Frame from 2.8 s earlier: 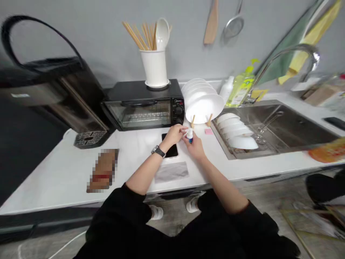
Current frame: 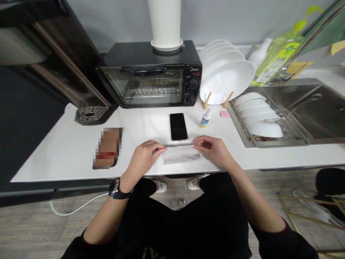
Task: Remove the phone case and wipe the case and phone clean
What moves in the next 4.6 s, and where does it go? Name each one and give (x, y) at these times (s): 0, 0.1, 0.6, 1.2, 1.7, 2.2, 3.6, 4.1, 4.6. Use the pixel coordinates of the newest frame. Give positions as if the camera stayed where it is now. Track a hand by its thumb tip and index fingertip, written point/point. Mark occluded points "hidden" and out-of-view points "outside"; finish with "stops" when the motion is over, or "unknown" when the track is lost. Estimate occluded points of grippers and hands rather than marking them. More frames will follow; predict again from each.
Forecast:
small white spray bottle: (205, 119) (205, 119) (205, 119) (205, 119) (205, 119) (205, 119) (205, 118) (206, 147) (196, 150)
gray cleaning cloth: (181, 154) (181, 154) (182, 145) (182, 146) (182, 159) (182, 159) (182, 154) stops
left hand: (165, 150)/(164, 152) (165, 149)/(165, 150) (163, 141)/(163, 142) (161, 139)/(162, 140) (171, 164)/(176, 151) (172, 166)/(175, 148) (168, 170)/(174, 147) stops
right hand: (193, 147)/(195, 145) (194, 146)/(195, 147) (199, 135)/(199, 136) (204, 136)/(201, 136) (195, 159)/(191, 151) (188, 157)/(185, 142) (201, 118)/(205, 113) (198, 146)/(199, 128) (191, 152)/(182, 144)

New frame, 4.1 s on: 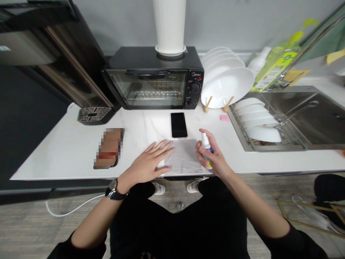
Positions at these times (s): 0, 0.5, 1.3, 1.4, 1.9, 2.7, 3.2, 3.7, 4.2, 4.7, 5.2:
small white spray bottle: (206, 150) (196, 152) (192, 149) (192, 151) (201, 149) (222, 117) stops
black smartphone: (179, 125) (179, 125) (179, 125) (179, 125) (179, 125) (179, 125) (178, 123) (177, 115) (179, 120) stops
clear phone case: (179, 126) (179, 126) (179, 126) (179, 126) (179, 126) (179, 126) (178, 124) (177, 116) (180, 120) stops
left hand: (169, 170)/(175, 149) (170, 170)/(174, 148) (170, 171)/(174, 147) (170, 171)/(175, 147) (170, 170)/(174, 147) (168, 166)/(171, 145) (183, 125)/(172, 123) (174, 127)/(173, 110) (180, 131)/(178, 113) (179, 133)/(178, 114) (178, 134)/(178, 113)
right hand: (199, 148)/(200, 131) (192, 154)/(182, 146) (193, 150)/(182, 143) (192, 152)/(182, 147) (195, 149)/(187, 138) (228, 122)/(237, 112) (186, 127)/(184, 132) (195, 113)/(193, 108) (188, 127)/(181, 115) (189, 128)/(182, 114) (191, 129)/(182, 115)

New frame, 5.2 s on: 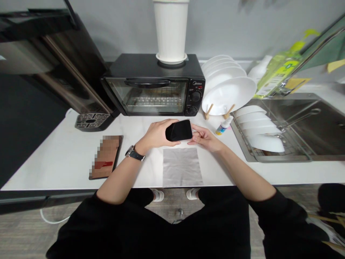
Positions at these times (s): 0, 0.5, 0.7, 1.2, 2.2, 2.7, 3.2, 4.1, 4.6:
black smartphone: (179, 131) (182, 134) (183, 135) (184, 136) (180, 130) (182, 130) (182, 130) (184, 131) (173, 118)
clear phone case: (180, 132) (182, 135) (184, 135) (185, 136) (181, 131) (183, 131) (184, 130) (187, 131) (201, 122)
left hand: (178, 143)/(179, 121) (181, 143)/(182, 124) (183, 144)/(183, 125) (184, 145)/(184, 126) (180, 140)/(179, 119) (184, 144)/(183, 119) (184, 142)/(185, 118) (188, 144)/(188, 120) (178, 128)/(171, 106)
right hand: (192, 139)/(183, 123) (194, 123)/(184, 123) (193, 123)/(186, 126) (195, 123)/(188, 127) (192, 124)/(184, 117) (193, 124)/(184, 119) (193, 125)/(186, 121) (195, 125)/(192, 120) (226, 121)/(226, 111)

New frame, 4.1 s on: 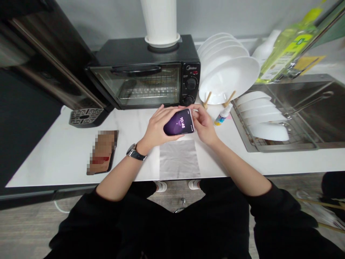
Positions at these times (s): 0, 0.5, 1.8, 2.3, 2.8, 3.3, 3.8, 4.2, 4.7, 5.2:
gray cleaning cloth: (179, 158) (179, 158) (179, 158) (179, 158) (179, 158) (205, 141) (181, 122) (171, 141) (187, 123) (178, 139)
black smartphone: (178, 123) (166, 110) (176, 128) (169, 129) stops
clear phone case: (181, 122) (196, 112) (185, 120) (177, 130) (176, 118) (174, 120) (174, 129) (174, 128) (178, 135) (176, 129)
left hand: (184, 136)/(182, 110) (173, 120)/(164, 96) (181, 140)/(182, 122) (171, 115)/(193, 125) (166, 115)/(182, 106) (166, 108)/(179, 104) (171, 116)/(182, 106) (168, 112)/(180, 108) (178, 120)/(190, 118) (168, 115)/(177, 110)
right hand: (189, 116)/(187, 111) (223, 109)/(223, 98) (201, 109)/(199, 104) (190, 117)/(186, 104) (189, 158)/(184, 148) (206, 134)/(206, 133) (178, 136)/(174, 122) (163, 169)/(162, 139) (168, 149)/(177, 120) (162, 174)/(169, 145)

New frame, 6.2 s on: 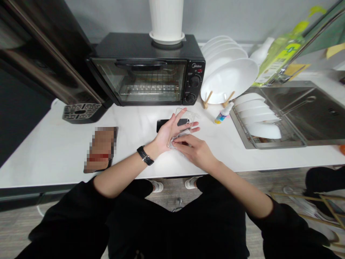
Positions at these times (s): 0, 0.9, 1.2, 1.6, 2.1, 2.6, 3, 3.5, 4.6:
gray cleaning cloth: (177, 141) (179, 139) (180, 149) (188, 141) (188, 123) (174, 146) (182, 149) (191, 129) (179, 150)
clear phone case: (181, 129) (184, 132) (185, 133) (186, 133) (185, 137) (184, 134) (185, 134) (184, 137) (186, 134)
left hand: (176, 112)/(186, 110) (180, 119)/(190, 117) (182, 118)/(190, 117) (181, 118)/(191, 117) (183, 119)/(195, 122) (181, 118)/(191, 118) stops
right hand: (178, 148)/(172, 146) (177, 140)/(175, 143) (180, 153)/(178, 153) (189, 145)/(188, 146) (192, 123)/(188, 123) (177, 148)/(175, 150) (185, 152)/(183, 153) (194, 132)/(191, 133) (182, 154)/(178, 154)

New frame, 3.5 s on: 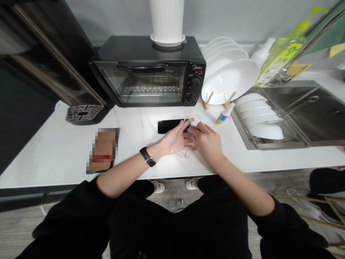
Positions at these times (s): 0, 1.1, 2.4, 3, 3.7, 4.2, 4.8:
gray cleaning cloth: (191, 130) (180, 151) (178, 150) (186, 151) (186, 129) (177, 151) (187, 152)
left hand: (183, 119)/(194, 120) (184, 119)/(194, 119) (183, 121)/(194, 121) (183, 120)/(194, 121) (183, 122)/(194, 130) (185, 120)/(195, 121) (184, 120)/(195, 121)
right hand: (194, 133)/(192, 134) (182, 155)/(179, 155) (177, 147)/(174, 147) (190, 149)/(187, 151) (188, 125)/(185, 127) (176, 156)/(173, 155) (192, 149)/(189, 151)

